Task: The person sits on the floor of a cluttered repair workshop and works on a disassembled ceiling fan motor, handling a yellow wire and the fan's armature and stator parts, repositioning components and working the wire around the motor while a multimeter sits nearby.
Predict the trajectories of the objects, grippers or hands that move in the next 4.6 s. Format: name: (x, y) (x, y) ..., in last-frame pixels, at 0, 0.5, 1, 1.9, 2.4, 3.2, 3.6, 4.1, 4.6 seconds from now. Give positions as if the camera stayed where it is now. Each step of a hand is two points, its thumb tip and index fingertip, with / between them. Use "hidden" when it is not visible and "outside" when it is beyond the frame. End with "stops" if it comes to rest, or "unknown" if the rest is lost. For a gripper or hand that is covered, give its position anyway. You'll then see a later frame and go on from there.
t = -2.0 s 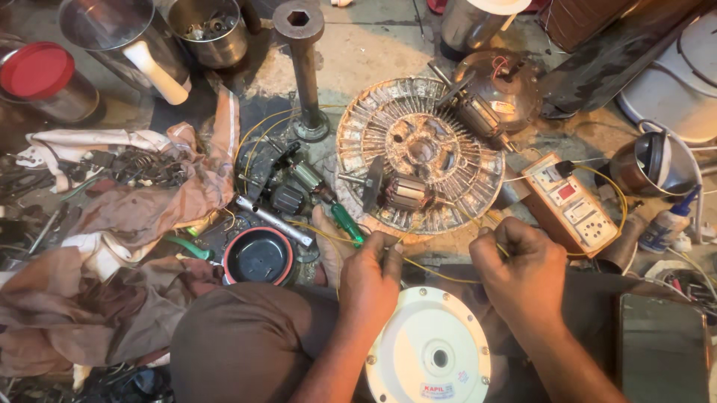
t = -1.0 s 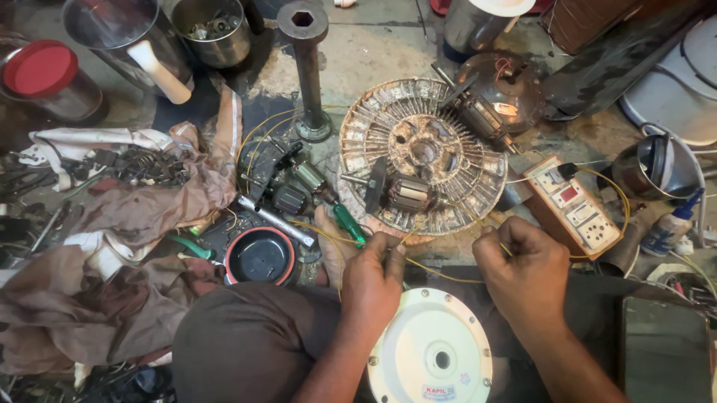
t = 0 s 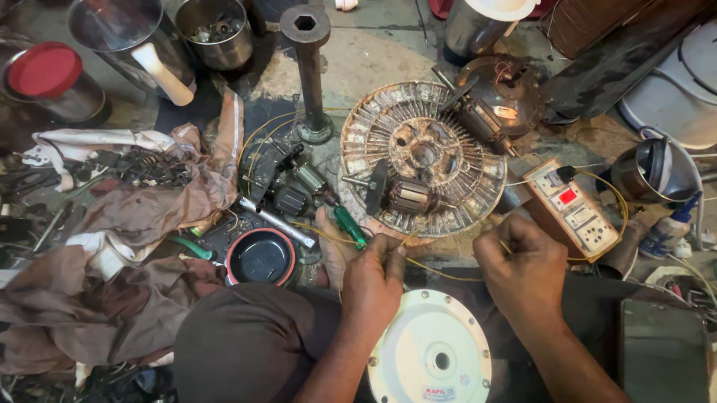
yellow test wire: (444, 275) (444, 276) (444, 276) (444, 273) (444, 279) (438, 286) stops
right hand: (486, 231)/(496, 252) (486, 234)/(489, 249) (483, 230)/(492, 247) (482, 222)/(489, 241) (481, 235)/(495, 252) (475, 246)/(489, 268) (475, 251)/(489, 271) (475, 253)/(486, 270) (477, 255)/(490, 277)

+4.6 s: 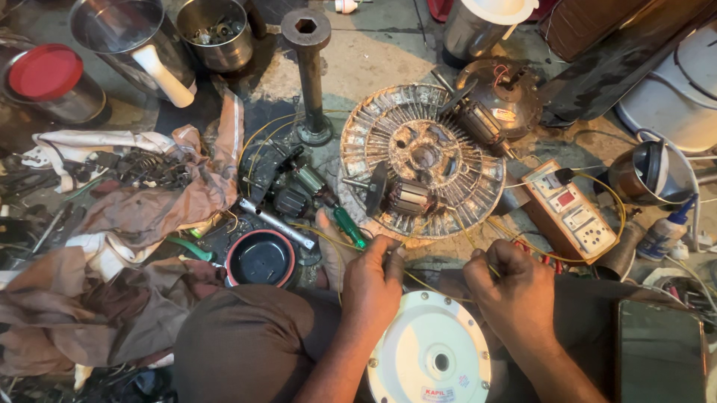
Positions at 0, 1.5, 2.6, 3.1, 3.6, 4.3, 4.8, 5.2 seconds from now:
yellow test wire: (435, 290) (443, 288) (442, 287) (444, 282) (446, 273) (446, 271) (451, 276) (425, 284)
left hand: (402, 250)/(397, 250) (400, 251)/(397, 252) (400, 251)/(397, 250) (400, 252)/(397, 253) (401, 251)/(395, 252) (401, 251)/(397, 252) (383, 257)/(379, 244) (326, 225)/(323, 215)
right hand: (475, 256)/(488, 279) (488, 246)/(496, 271) (488, 242)/(498, 267) (488, 235)/(493, 251) (485, 220)/(496, 238) (480, 220)/(483, 231) (514, 226)/(507, 247) (494, 244)/(487, 258)

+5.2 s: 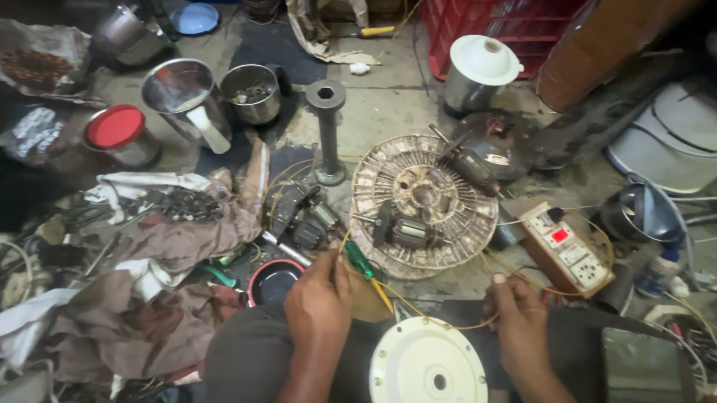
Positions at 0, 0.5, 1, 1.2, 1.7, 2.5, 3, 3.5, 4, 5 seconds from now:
yellow test wire: (431, 318) (428, 319) (425, 326) (428, 316) (367, 289) (318, 305) (316, 306) (376, 267) (420, 325) (430, 331)
left hand: (340, 260)/(337, 251) (336, 260)/(334, 255) (335, 260)/(333, 257) (336, 258)/(336, 253) (356, 289)/(369, 279) (298, 263)/(305, 265) (301, 263)/(308, 266) (375, 278)/(378, 271) (380, 289)/(377, 282) (378, 290)/(376, 286)
right hand: (498, 282)/(492, 295) (489, 283)/(487, 302) (481, 279)/(485, 298) (496, 274)/(494, 291) (372, 312)/(374, 306) (405, 251)/(406, 206) (407, 251)/(410, 214) (429, 300)/(424, 282) (469, 307)/(466, 305) (471, 294)/(476, 315)

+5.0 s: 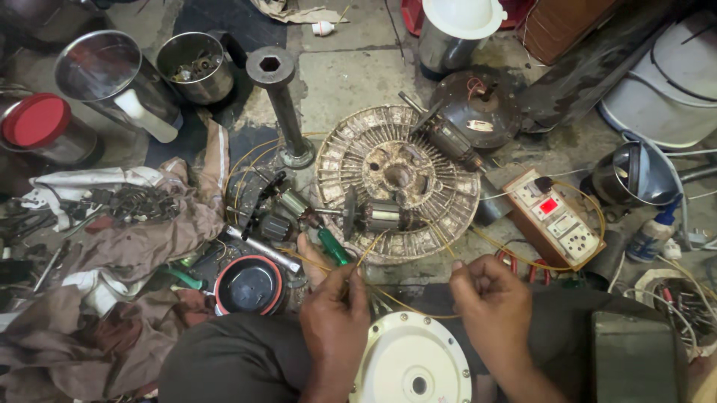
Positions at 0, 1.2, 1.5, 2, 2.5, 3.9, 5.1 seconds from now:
yellow test wire: (414, 310) (419, 307) (431, 293) (434, 304) (430, 317) (437, 296) (435, 266)
left hand: (357, 272)/(356, 268) (361, 272)/(358, 265) (381, 277)/(380, 269) (384, 272)/(382, 262) (383, 273)/(381, 262) (383, 272)/(381, 262) (389, 267)/(386, 260)
right hand: (456, 267)/(462, 289) (462, 265)/(468, 282) (470, 243)/(473, 260) (470, 256)/(475, 277) (466, 273)/(472, 295) (472, 242)/(476, 216) (465, 219)/(451, 206)

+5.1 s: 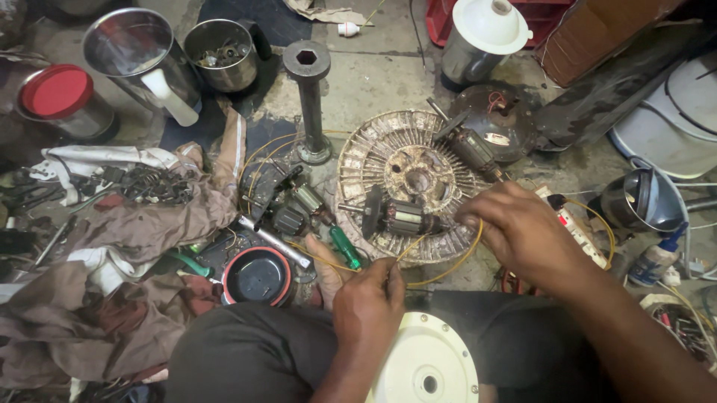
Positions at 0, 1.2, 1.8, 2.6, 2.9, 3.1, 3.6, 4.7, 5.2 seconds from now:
yellow test wire: (443, 273) (448, 301) (449, 316) (445, 329) (446, 330) (449, 327) (449, 324) (376, 249) (294, 232)
left hand: (396, 271)/(393, 264) (398, 272)/(393, 269) (395, 276)/(395, 266) (397, 279)/(392, 272) (399, 274)/(394, 272) (399, 274)/(395, 266) (400, 274)/(396, 266) (377, 259)/(385, 263) (284, 229)/(295, 225)
right hand: (477, 229)/(464, 215) (494, 262)/(475, 243) (487, 279)/(473, 259) (483, 294)/(470, 272) (484, 295)/(471, 275) (487, 292)/(475, 269) (487, 288)/(473, 261) (429, 291)/(414, 271) (335, 287)/(307, 267)

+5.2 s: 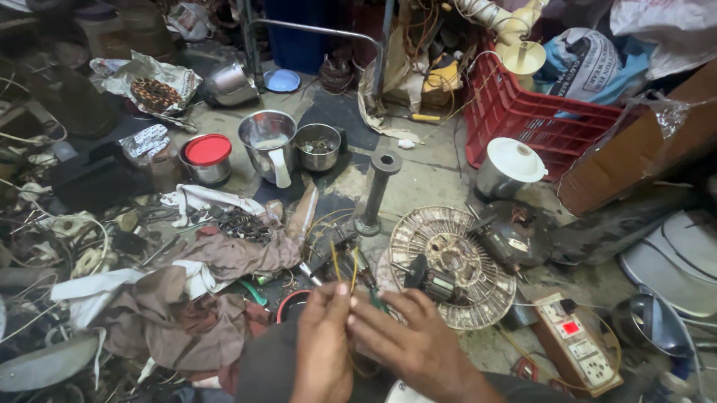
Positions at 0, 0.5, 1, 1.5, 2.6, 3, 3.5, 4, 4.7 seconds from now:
yellow test wire: (350, 293) (324, 340) (340, 356) (348, 364) (306, 335) (308, 334) (326, 336) (416, 319) (442, 373)
motor armature with black bracket: (437, 284) (450, 292) (376, 253) (368, 274) (354, 258) stops
motor armature with metal bracket: (496, 245) (496, 245) (496, 245) (496, 245) (465, 266) (476, 270) (493, 274) stops
left hand: (339, 290)/(348, 289) (281, 283)/(285, 282) (292, 295)/(297, 296) (303, 305)/(306, 302) (273, 273)/(274, 273) (275, 269)/(276, 271) (300, 264)/(304, 268) (417, 324)/(417, 322) (428, 236)/(423, 233)
right hand: (375, 347)/(360, 321) (452, 315)/(452, 275) (377, 250)/(387, 241) (368, 281)/(384, 266) (449, 284)/(465, 258) (464, 294)/(481, 259) (468, 344)/(474, 327) (407, 363)/(409, 354) (496, 382)/(493, 376)

